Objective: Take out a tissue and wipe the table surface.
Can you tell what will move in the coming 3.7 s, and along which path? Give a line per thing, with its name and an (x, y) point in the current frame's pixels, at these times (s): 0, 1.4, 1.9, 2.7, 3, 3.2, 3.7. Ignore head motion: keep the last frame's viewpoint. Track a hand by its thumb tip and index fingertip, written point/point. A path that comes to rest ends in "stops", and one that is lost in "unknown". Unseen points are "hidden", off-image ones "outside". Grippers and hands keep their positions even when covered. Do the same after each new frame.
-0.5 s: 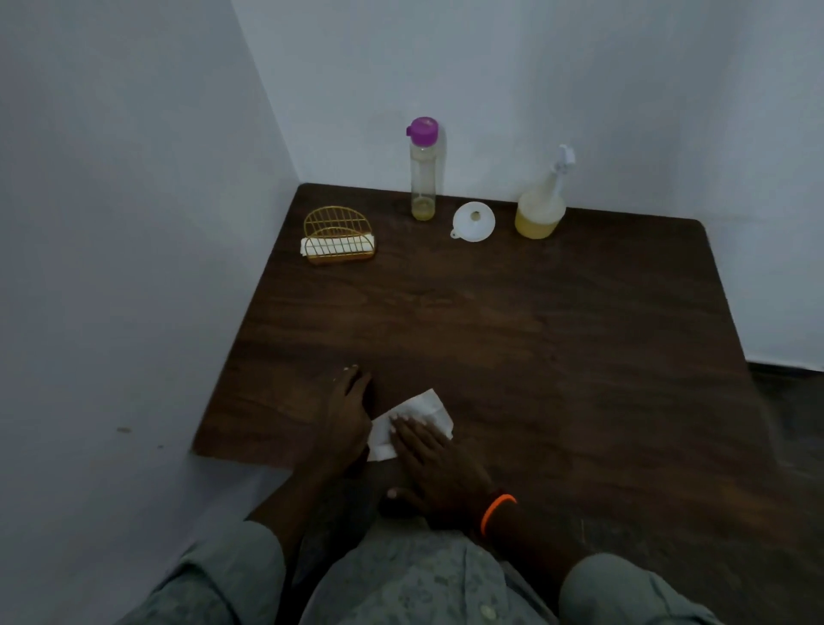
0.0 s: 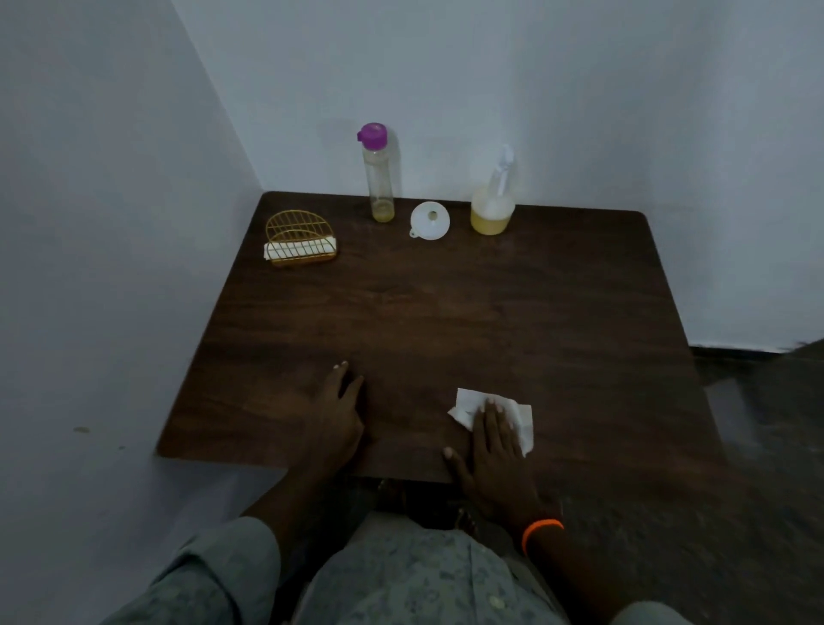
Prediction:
white paper tissue: (493, 417) (436, 449) (435, 478) (530, 401) (629, 391) (690, 383) (743, 331)
left hand: (346, 411)/(351, 386) (417, 472)/(412, 460) (412, 500)/(413, 495) (502, 391)/(504, 389) (597, 372)/(599, 371) (659, 361)/(660, 358) (715, 316)/(716, 315)
right hand: (452, 446)/(485, 404) (455, 477)/(450, 447) (454, 516)/(458, 500) (560, 412)/(559, 405) (661, 414)/(663, 408) (726, 407)/(722, 401) (778, 344)/(770, 343)

